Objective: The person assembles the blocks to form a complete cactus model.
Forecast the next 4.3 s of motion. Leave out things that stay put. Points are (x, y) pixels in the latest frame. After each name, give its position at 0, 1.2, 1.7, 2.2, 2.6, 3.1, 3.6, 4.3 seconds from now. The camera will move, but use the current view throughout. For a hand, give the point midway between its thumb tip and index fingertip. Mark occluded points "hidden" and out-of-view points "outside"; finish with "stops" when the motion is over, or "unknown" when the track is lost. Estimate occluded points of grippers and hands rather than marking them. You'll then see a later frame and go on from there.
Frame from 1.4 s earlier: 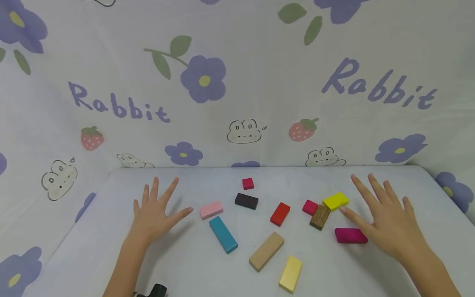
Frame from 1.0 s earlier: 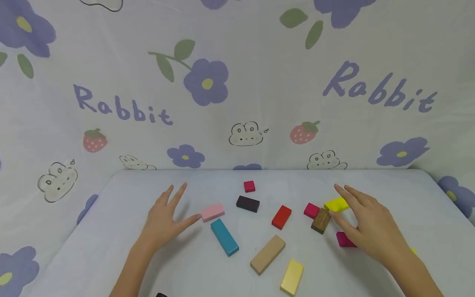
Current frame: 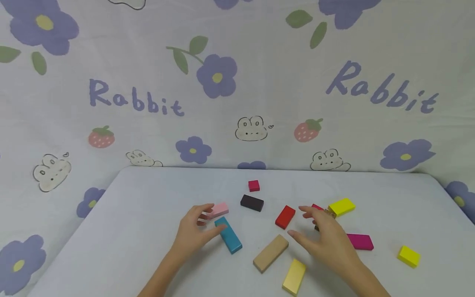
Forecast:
blue block: (229, 234) (231, 233) (230, 235) (232, 239) (236, 258) (237, 274) (240, 274) (243, 271)
long light wooden block: (271, 253) (268, 247) (268, 248) (267, 247) (265, 246) (266, 241) (260, 232) (253, 229)
left hand: (225, 209) (238, 221) (236, 225) (239, 228) (244, 245) (245, 261) (246, 259) (249, 256)
right hand: (292, 213) (269, 236) (269, 240) (268, 238) (267, 238) (268, 232) (263, 222) (257, 219)

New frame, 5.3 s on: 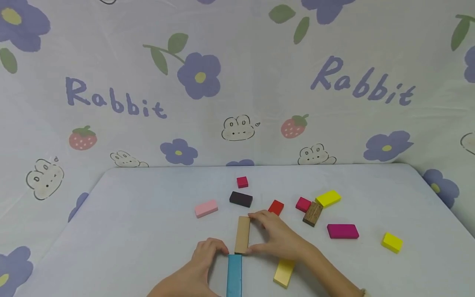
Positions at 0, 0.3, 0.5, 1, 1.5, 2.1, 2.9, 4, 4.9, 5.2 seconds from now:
left hand: (237, 263) (237, 265) (238, 267) (242, 268) (241, 269) (244, 257) (244, 256) (251, 234) (251, 236) (251, 238)
right hand: (249, 224) (247, 225) (247, 225) (248, 225) (249, 226) (245, 224) (246, 226) (265, 216) (284, 248) (285, 250)

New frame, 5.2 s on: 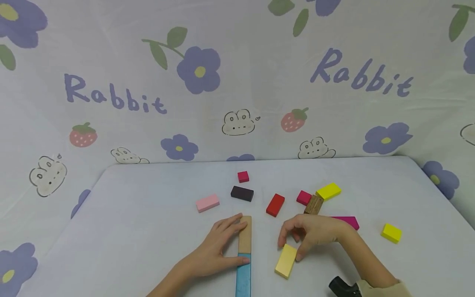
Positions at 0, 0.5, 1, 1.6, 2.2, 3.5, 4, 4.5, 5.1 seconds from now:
pale yellow block: (286, 261) (277, 245) (269, 231) (264, 229) stops
right hand: (286, 242) (282, 233) (275, 223) (271, 223) (270, 223) (286, 205) (304, 195) (317, 199) (331, 215)

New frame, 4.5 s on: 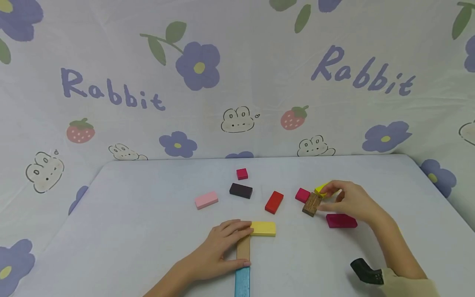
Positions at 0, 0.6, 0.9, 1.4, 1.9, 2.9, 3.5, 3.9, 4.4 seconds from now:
long magenta block: (341, 221) (340, 221) (340, 221) (338, 217) (334, 212) (297, 203) (290, 209) (291, 209) (286, 207)
right hand: (316, 198) (330, 213) (331, 213) (328, 209) (323, 203) (290, 194) (285, 199) (287, 201) (282, 199)

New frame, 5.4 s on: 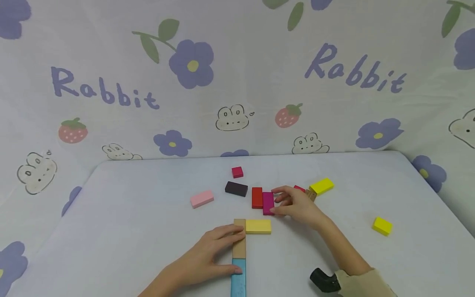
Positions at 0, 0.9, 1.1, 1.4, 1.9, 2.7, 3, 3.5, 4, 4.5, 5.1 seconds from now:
brown wood-grain block: (306, 202) (306, 202) (306, 202) (306, 202) (306, 202) (307, 201) (307, 201) (308, 200) (310, 194) (306, 190) (297, 188)
right hand: (273, 197) (271, 201) (271, 202) (272, 201) (290, 190) (306, 196) (303, 198) (304, 197) (305, 191) (300, 187) (293, 185)

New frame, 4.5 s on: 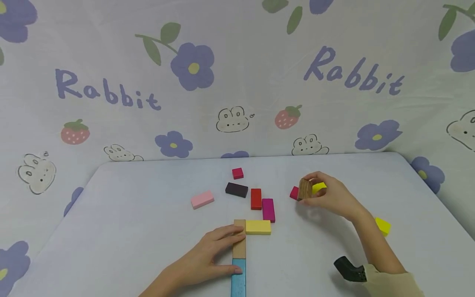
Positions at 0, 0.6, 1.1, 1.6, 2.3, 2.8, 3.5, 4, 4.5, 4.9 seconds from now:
brown wood-grain block: (305, 190) (297, 188) (286, 186) (275, 182) (271, 185) (267, 187) stops
right hand: (300, 187) (292, 185) (283, 183) (273, 179) (270, 179) (267, 181) (265, 182) (265, 183) (268, 179) (289, 172)

